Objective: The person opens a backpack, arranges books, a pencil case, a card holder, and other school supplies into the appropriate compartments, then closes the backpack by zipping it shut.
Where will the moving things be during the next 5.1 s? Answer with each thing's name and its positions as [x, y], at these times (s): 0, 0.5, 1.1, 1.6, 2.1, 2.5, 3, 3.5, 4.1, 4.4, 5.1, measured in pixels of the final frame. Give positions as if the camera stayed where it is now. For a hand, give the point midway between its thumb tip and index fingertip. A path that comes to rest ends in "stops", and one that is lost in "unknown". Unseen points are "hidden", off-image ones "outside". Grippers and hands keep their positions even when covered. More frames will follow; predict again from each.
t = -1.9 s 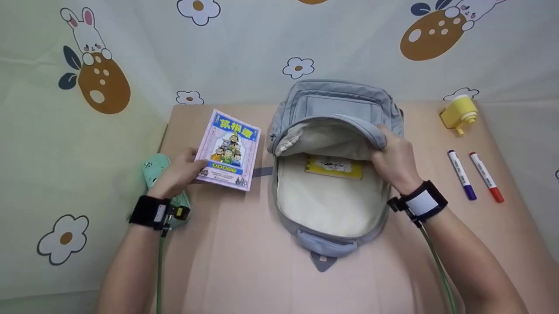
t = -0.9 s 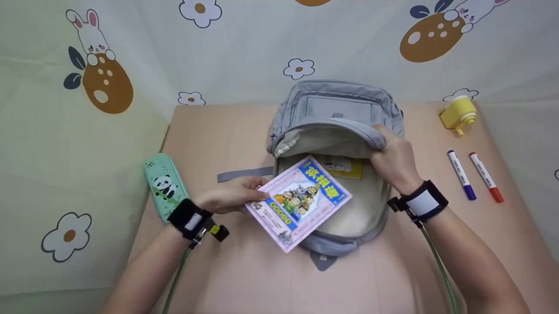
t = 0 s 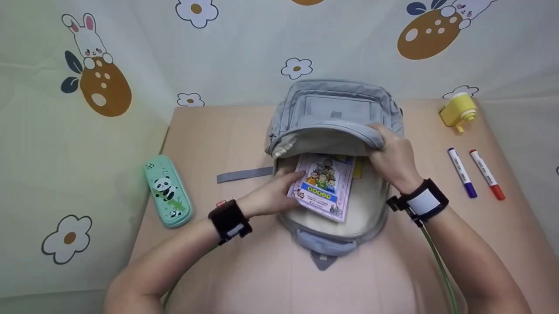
pink cartoon-cover book: [324, 181] [333, 173] [339, 164] [339, 166] [339, 166] hidden hidden hidden hidden hidden hidden
left hand: [299, 191] [308, 191] [313, 166] [321, 182] [308, 153] [304, 168] [301, 189] [305, 200] [307, 212] [304, 217] [305, 220]
right hand: [363, 138] [362, 138] [362, 141] [363, 142] [359, 152] [366, 166] [349, 205] [344, 218] [344, 220] [343, 222] [347, 227]

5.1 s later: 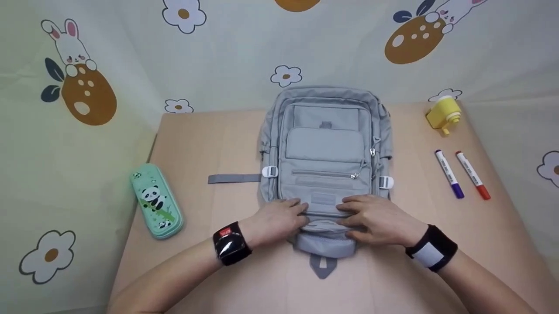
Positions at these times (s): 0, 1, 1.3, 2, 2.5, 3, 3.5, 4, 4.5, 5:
left hand: [298, 227] [263, 167] [263, 166] [259, 166] [259, 163] [258, 164] [257, 164] [257, 171] [251, 185] [259, 179]
right hand: [340, 232] [349, 229] [351, 229] [308, 184] [277, 159] [262, 159] [265, 159] [265, 160] [265, 160] [261, 166]

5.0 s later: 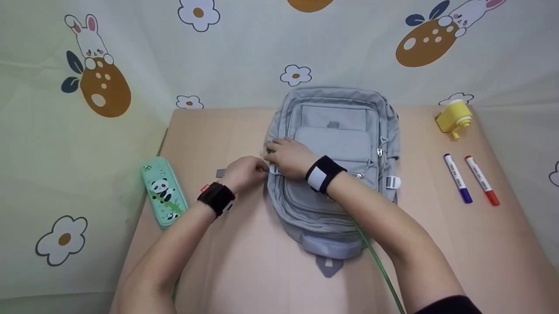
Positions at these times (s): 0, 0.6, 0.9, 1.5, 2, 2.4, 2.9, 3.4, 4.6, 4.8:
left hand: [264, 176] [262, 176] [260, 179] [259, 190] [261, 193] [256, 192] [256, 192] [255, 195] [260, 211] [259, 213]
right hand: [267, 162] [274, 173] [273, 172] [272, 172] [271, 172] [268, 177] [265, 185] [269, 183] [269, 197] [270, 196]

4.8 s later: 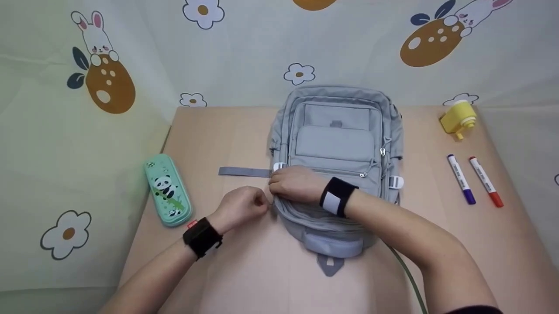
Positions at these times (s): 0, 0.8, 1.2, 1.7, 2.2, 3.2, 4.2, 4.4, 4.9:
left hand: [261, 210] [279, 227] [279, 228] [282, 232] [288, 234] [287, 219] [289, 226] stops
right hand: [272, 194] [275, 194] [273, 196] [275, 205] [291, 210] [296, 230] [325, 235] [332, 235] [345, 235]

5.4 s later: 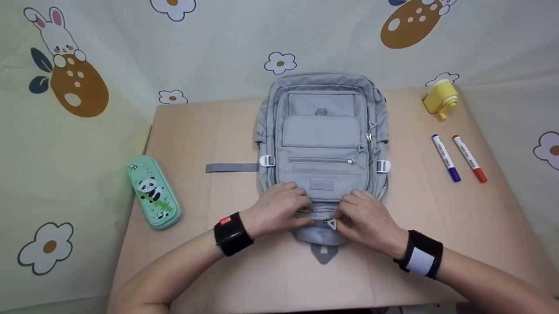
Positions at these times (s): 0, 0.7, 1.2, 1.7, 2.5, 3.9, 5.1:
left hand: [308, 220] [313, 223] [312, 224] [312, 225] [319, 224] [336, 219] [363, 211]
right hand: [336, 220] [336, 220] [346, 221] [358, 217] [358, 216] [377, 205] [388, 197]

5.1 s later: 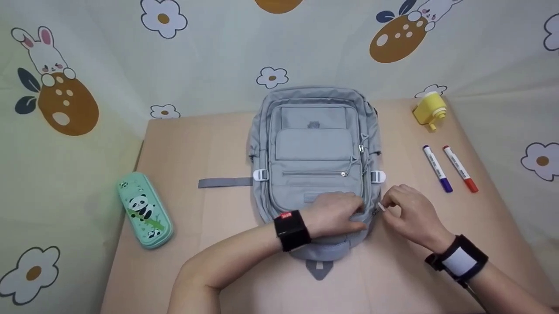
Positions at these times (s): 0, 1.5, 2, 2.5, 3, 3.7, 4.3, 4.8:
left hand: [358, 224] [358, 221] [358, 223] [357, 223] [359, 224] [347, 212] [314, 194] [318, 208]
right hand: [382, 210] [390, 187] [385, 168] [382, 160] [382, 158] [380, 159] [379, 155] [362, 149]

